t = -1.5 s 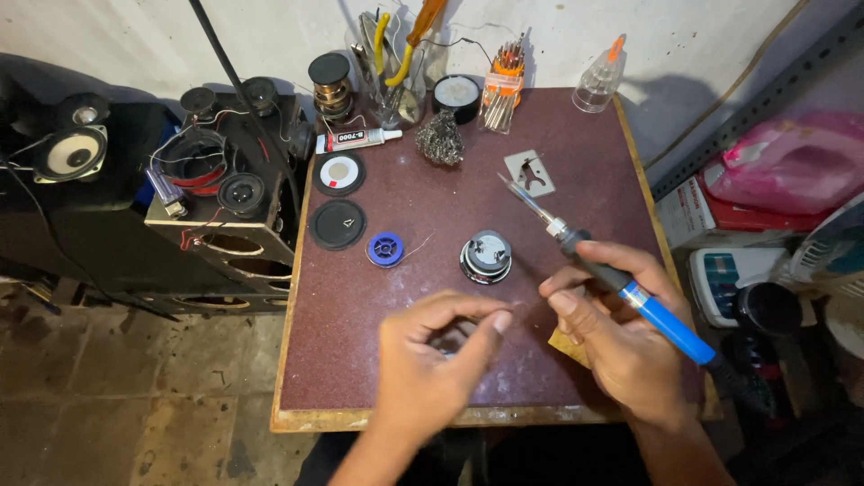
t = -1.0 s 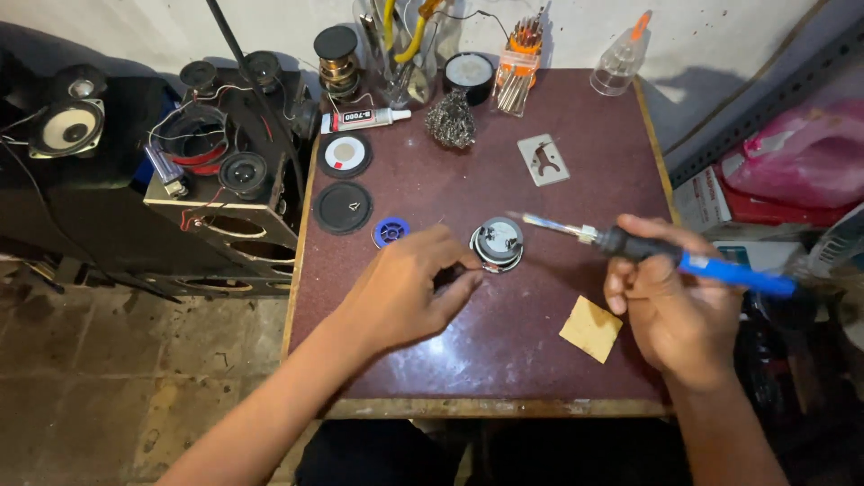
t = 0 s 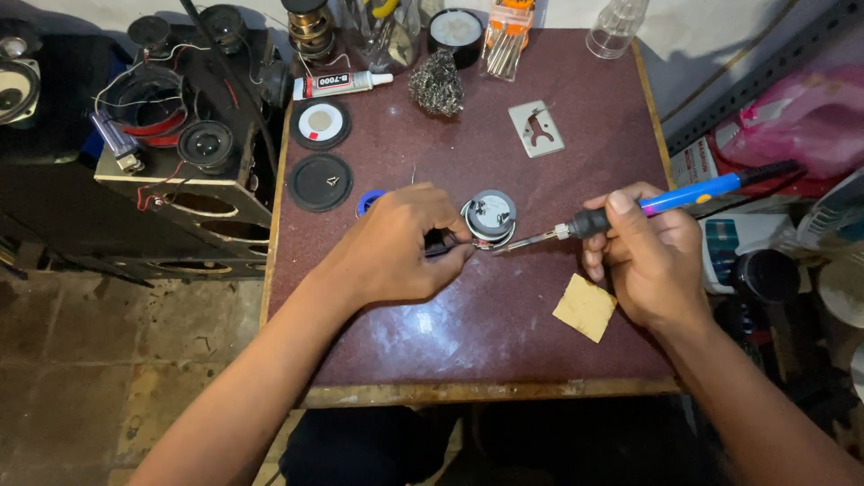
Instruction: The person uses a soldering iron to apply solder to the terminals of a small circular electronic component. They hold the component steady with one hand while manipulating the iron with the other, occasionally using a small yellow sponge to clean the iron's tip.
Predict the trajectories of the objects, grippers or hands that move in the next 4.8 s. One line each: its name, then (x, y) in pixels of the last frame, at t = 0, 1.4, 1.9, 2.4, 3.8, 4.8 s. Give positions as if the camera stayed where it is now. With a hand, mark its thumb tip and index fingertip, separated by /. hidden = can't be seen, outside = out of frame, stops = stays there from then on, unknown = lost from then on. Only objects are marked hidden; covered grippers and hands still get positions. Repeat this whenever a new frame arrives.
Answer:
right hand: (615, 195)/(596, 210) (602, 207)/(585, 218) (612, 207)/(594, 221) (609, 206)/(593, 219) (605, 205)/(586, 211) (600, 204)/(584, 209)

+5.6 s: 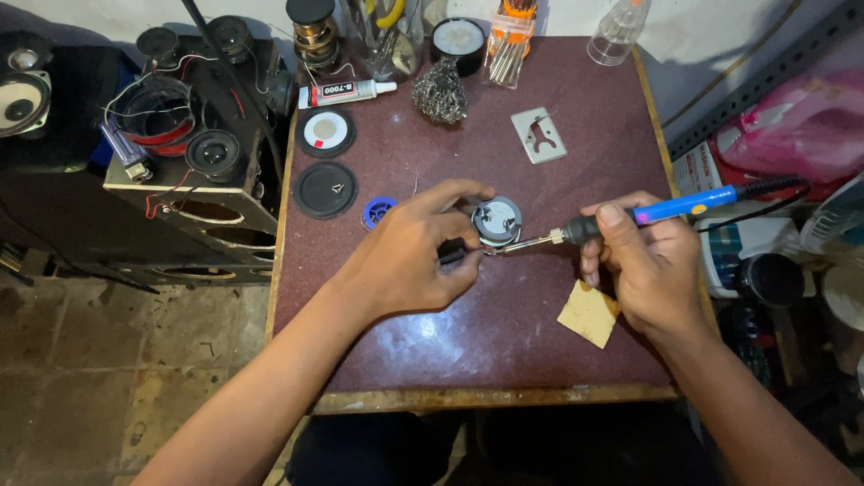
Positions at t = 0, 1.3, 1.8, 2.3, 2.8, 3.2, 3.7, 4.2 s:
blue-handled soldering iron: (622, 220) (634, 219) (637, 218) (649, 216) (647, 215) (635, 216) (627, 219) (625, 217)
right hand: (602, 209)/(587, 213) (616, 202)/(600, 219) (620, 203)/(601, 214) (635, 200)/(612, 212) (633, 195)/(611, 209) (620, 203)/(600, 213) (609, 207)/(590, 215) (607, 206)/(589, 214)

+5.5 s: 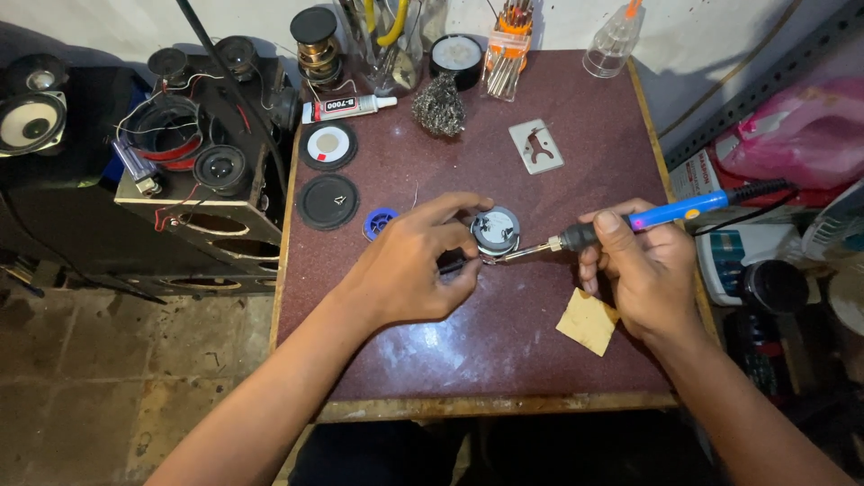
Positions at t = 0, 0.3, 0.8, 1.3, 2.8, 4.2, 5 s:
blue-handled soldering iron: (620, 224) (620, 224) (624, 225) (625, 226) (628, 226) (641, 225) (642, 225)
short thin reddish wire: (485, 259) (485, 259) (485, 260) (484, 261) (486, 262) (495, 267) (514, 285)
left hand: (477, 266)/(473, 255) (477, 267)/(473, 256) (478, 266)/(474, 255) (475, 269)/(472, 258) (479, 270)/(475, 257) (484, 265)/(481, 266) (501, 299)/(496, 297)
right hand: (600, 216)/(584, 222) (601, 218)/(583, 222) (605, 214)/(589, 225) (608, 213)/(591, 226) (613, 213)/(594, 223) (628, 210)/(605, 221) (628, 213)/(600, 224)

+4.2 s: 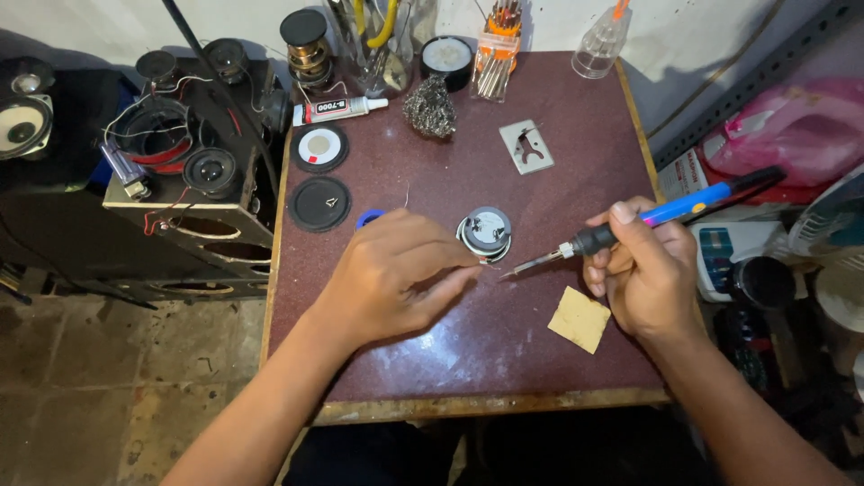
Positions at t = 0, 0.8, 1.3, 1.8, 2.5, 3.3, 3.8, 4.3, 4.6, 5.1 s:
blue-handled soldering iron: (630, 224) (631, 223) (633, 222) (632, 223) (631, 222) (619, 225) stops
short thin reddish wire: (486, 267) (505, 284) (487, 259) (482, 260) (479, 261) stops
left hand: (475, 265)/(472, 266) (492, 298)/(487, 297) (483, 256)/(482, 255) (474, 256)/(477, 259) (472, 259)/(475, 260) (464, 273)/(459, 270) stops
right hand: (617, 209)/(595, 220) (617, 212)/(590, 223) (619, 207)/(592, 220) (619, 208)/(593, 220) (618, 207)/(591, 220) (603, 211)/(590, 229) (599, 211)/(585, 228) stops

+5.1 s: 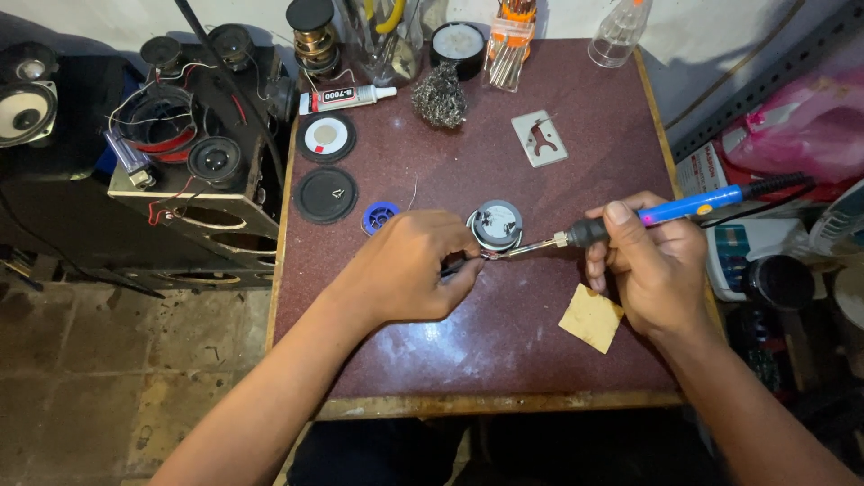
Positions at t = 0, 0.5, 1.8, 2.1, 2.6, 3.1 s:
left hand: (476, 266)/(469, 264) (476, 266)/(471, 264) (475, 266)/(468, 264) (474, 266)/(469, 264) (471, 259)/(471, 261) (475, 245)/(470, 245)

